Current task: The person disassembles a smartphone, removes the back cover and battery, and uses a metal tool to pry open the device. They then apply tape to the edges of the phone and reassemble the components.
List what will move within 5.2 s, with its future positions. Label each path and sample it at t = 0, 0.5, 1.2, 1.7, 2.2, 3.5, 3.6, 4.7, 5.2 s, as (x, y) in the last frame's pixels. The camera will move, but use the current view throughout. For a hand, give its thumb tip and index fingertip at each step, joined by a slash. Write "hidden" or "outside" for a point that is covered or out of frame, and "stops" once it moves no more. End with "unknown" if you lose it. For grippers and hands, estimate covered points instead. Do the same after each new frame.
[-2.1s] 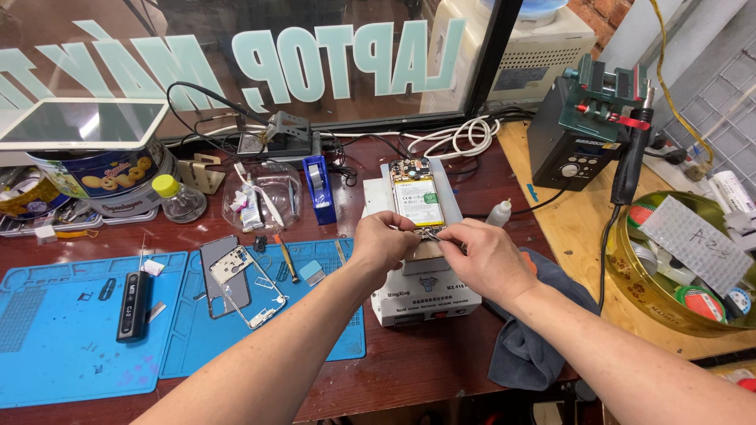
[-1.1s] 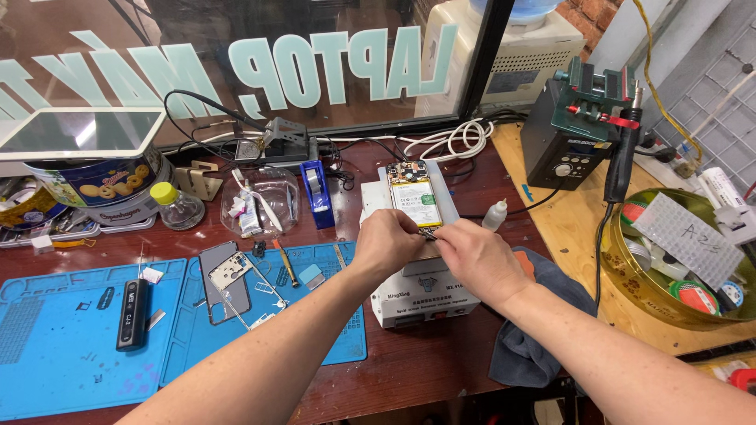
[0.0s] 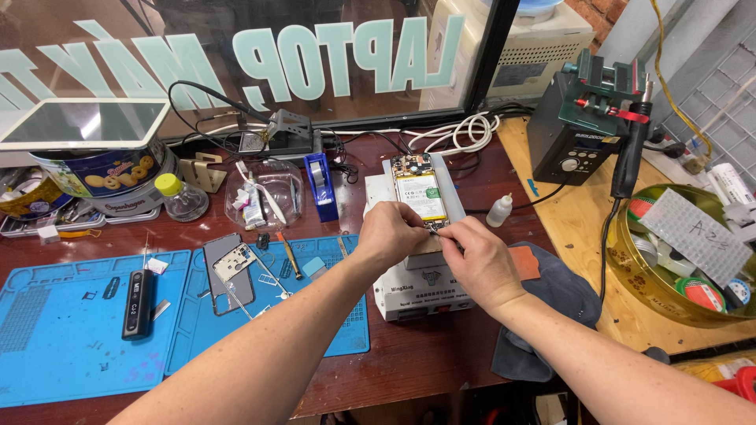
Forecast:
thin metal pry tool: (435, 233) (440, 233) (443, 217) (451, 211) (440, 217) (446, 232) (446, 232) (444, 223) (442, 218)
right hand: (443, 240)/(442, 234) (445, 240)/(445, 235) (449, 224)/(449, 211) (445, 219)/(444, 210) (449, 223)/(446, 213) (447, 240)/(447, 227) (446, 239)/(446, 227) (446, 228)/(440, 219) (445, 229)/(441, 222)

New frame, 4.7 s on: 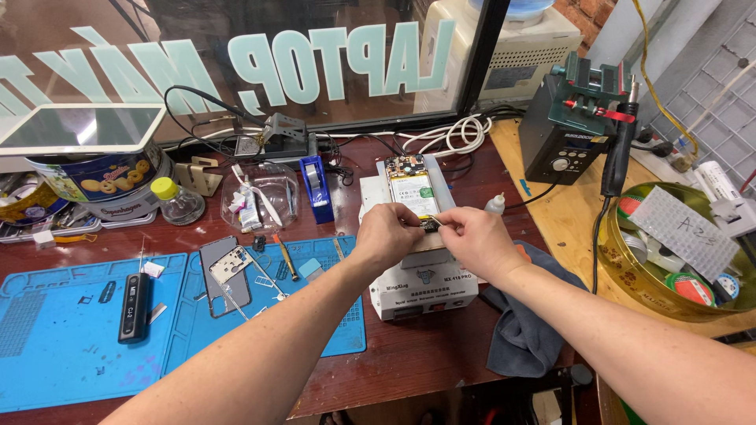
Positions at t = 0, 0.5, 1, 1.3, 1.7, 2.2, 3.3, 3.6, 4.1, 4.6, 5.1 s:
thin metal pry tool: (438, 222) (436, 217) (437, 217) (446, 230) (441, 228) (451, 230) (443, 186) stops
small black circuit board: (429, 226) (429, 226) (429, 226) (429, 226) (429, 226) (431, 225) (404, 201) (403, 195) (403, 196) (401, 196) (398, 200)
left hand: (420, 232)/(415, 229) (419, 230)/(415, 229) (418, 231)/(414, 227) (420, 233)/(416, 228) (420, 232)/(416, 228) (419, 233)/(414, 229) (394, 210)/(396, 207) (393, 204)/(397, 203) (390, 202)/(399, 199) (387, 201)/(395, 196) (386, 204)/(393, 193)
right hand: (440, 227)/(434, 218) (440, 228)/(435, 221) (442, 227)/(436, 222) (445, 234)/(441, 225) (445, 232)/(440, 225) (450, 233)/(446, 224) (423, 189)/(418, 194) (424, 185)/(421, 198) (423, 185)/(424, 200) (419, 185)/(422, 200) (418, 198)/(413, 196)

